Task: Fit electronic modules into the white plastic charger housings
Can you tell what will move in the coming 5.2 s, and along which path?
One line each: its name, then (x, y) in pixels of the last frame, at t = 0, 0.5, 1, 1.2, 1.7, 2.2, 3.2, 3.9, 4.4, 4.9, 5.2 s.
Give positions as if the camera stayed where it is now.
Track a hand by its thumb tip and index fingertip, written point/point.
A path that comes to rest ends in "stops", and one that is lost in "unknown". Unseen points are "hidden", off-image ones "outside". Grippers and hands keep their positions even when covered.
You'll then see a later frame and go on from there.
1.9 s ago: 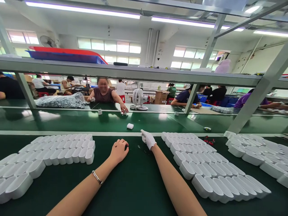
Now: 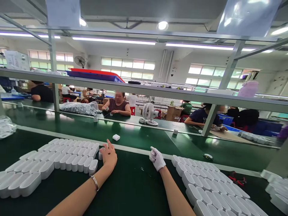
white charger housing: (101, 154) hidden hidden hidden hidden hidden (120, 161) stops
electronic module with white cap: (208, 157) (208, 157) (208, 157) (208, 157) (208, 157) (208, 157) (208, 157) (142, 140) (122, 148) stops
left hand: (111, 151)/(111, 143) (111, 151)/(115, 147) (121, 154)/(118, 154) (121, 154)/(118, 155) (120, 154)/(118, 154) (120, 155)/(119, 154) (122, 165)/(121, 147) (121, 170)/(123, 153) (116, 165)/(120, 152) (116, 165)/(124, 154) (114, 165)/(125, 154)
right hand: (150, 145)/(155, 153) (148, 144)/(153, 152) (144, 146)/(150, 153) (145, 145)/(150, 153) (142, 146)/(149, 153) (139, 146)/(147, 153) (146, 145)/(147, 145) (148, 145)/(148, 146) (128, 165)/(128, 161) (126, 164)/(125, 158) (125, 165)/(122, 159)

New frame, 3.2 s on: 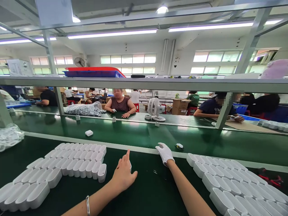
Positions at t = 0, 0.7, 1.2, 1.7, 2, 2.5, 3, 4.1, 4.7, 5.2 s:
white charger housing: (130, 166) (130, 168) (128, 165) (129, 166) (129, 167) (130, 169) (131, 169) (135, 165) (138, 169) (136, 168)
electronic module with white cap: (180, 146) (157, 144) (135, 159) (132, 158) (132, 159) (132, 161) (133, 165) (135, 160) (138, 163) (135, 161)
left hand: (133, 169)/(129, 150) (133, 175)/(133, 156) (126, 170)/(130, 155) (126, 170)/(134, 157) (125, 170)/(134, 157) (124, 172)/(135, 160) (126, 176)/(137, 161) (134, 168)/(134, 158) (138, 171)/(138, 171) (139, 177)/(138, 164)
right hand: (157, 145)/(158, 145) (158, 144)/(159, 145) (139, 169)/(139, 164) (137, 169)/(135, 162) (137, 170)/(132, 164) (136, 171)/(130, 163) (134, 177)/(130, 159) (133, 168)/(134, 165) (135, 172)/(136, 176) unknown

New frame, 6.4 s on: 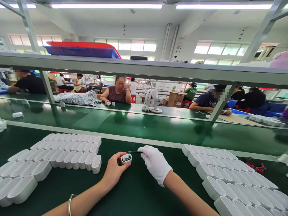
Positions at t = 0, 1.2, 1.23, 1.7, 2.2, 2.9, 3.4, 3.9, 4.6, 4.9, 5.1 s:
electronic module with white cap: (126, 158) (128, 160) (128, 160) (128, 160) (128, 160) (128, 160) (127, 160) (128, 160) (128, 160) (128, 162) (130, 164)
right hand: (143, 152)/(138, 153) (144, 154)/(140, 155) (144, 154)/(139, 155) (145, 155)/(140, 156) (142, 156)/(138, 157) (145, 154)/(142, 157) (143, 155)/(140, 158) (141, 156)/(137, 157) (145, 152)/(140, 152) (135, 161)/(133, 154) (129, 168)/(128, 156)

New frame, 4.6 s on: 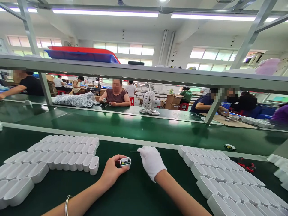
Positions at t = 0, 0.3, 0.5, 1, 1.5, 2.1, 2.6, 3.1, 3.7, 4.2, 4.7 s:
white charger housing: (126, 163) (125, 163) (128, 162) (131, 167) (130, 168) (149, 149) (142, 134) stops
black tweezers: (136, 152) hidden hidden hidden hidden (139, 161) stops
left hand: (128, 166)/(128, 159) (126, 165)/(128, 159) (126, 166)/(130, 158) (123, 168)/(132, 159) (123, 167)/(130, 156) (120, 159)/(126, 150) (119, 159)/(124, 149) (119, 159)/(124, 147) (117, 155)/(122, 145) (114, 156)/(120, 145) (115, 156)/(121, 147)
right hand: (142, 153)/(138, 154) (132, 162)/(130, 156) (126, 169)/(125, 157) (134, 165)/(132, 158) (135, 168)/(132, 158) (148, 143)/(152, 148) (146, 145)/(147, 140) (147, 145)/(147, 140) (142, 149)/(140, 145) unknown

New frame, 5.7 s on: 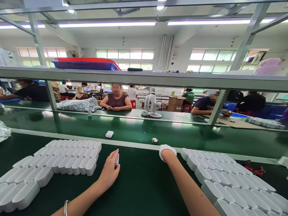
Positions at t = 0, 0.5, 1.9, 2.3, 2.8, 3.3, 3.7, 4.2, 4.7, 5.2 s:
white charger housing: (117, 160) (119, 157) (127, 169) (127, 168) (136, 173) (137, 178) (132, 174) stops
electronic module with white cap: (155, 140) (147, 138) (131, 169) (130, 169) (137, 176) (138, 179) (133, 172) (131, 168) stops
black tweezers: (141, 163) (141, 163) (141, 163) (141, 163) (141, 163) (141, 163) (141, 163) (157, 161) (149, 164) (140, 169)
left hand: (117, 161)/(119, 147) (122, 161)/(118, 146) (123, 170)/(134, 157) (125, 170)/(134, 159) (135, 187)/(136, 158) (136, 184)/(139, 177) (134, 169)/(126, 182) (133, 172)/(132, 164) (133, 172)/(132, 169) (133, 174)/(133, 169)
right hand: (164, 159)/(159, 155) (146, 139)/(153, 132) (135, 175)/(129, 166) (133, 177)/(133, 157) (132, 184)/(135, 168) (132, 183)/(134, 184) (151, 155)/(153, 163) (160, 161)/(157, 162) (148, 179)/(148, 176) (143, 167)/(140, 168)

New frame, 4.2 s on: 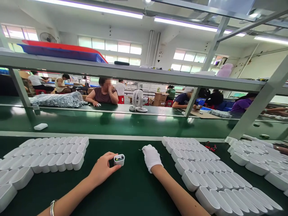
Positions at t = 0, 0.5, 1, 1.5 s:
black tweezers: (142, 150) (136, 153) (126, 158) (125, 158)
left hand: (121, 162)/(120, 156) (121, 162)/(121, 159) (121, 164)/(121, 160) (121, 165)/(122, 164)
right hand: (145, 150)/(143, 151) (134, 166)/(134, 163) (130, 156)/(128, 157) (129, 157)/(128, 160)

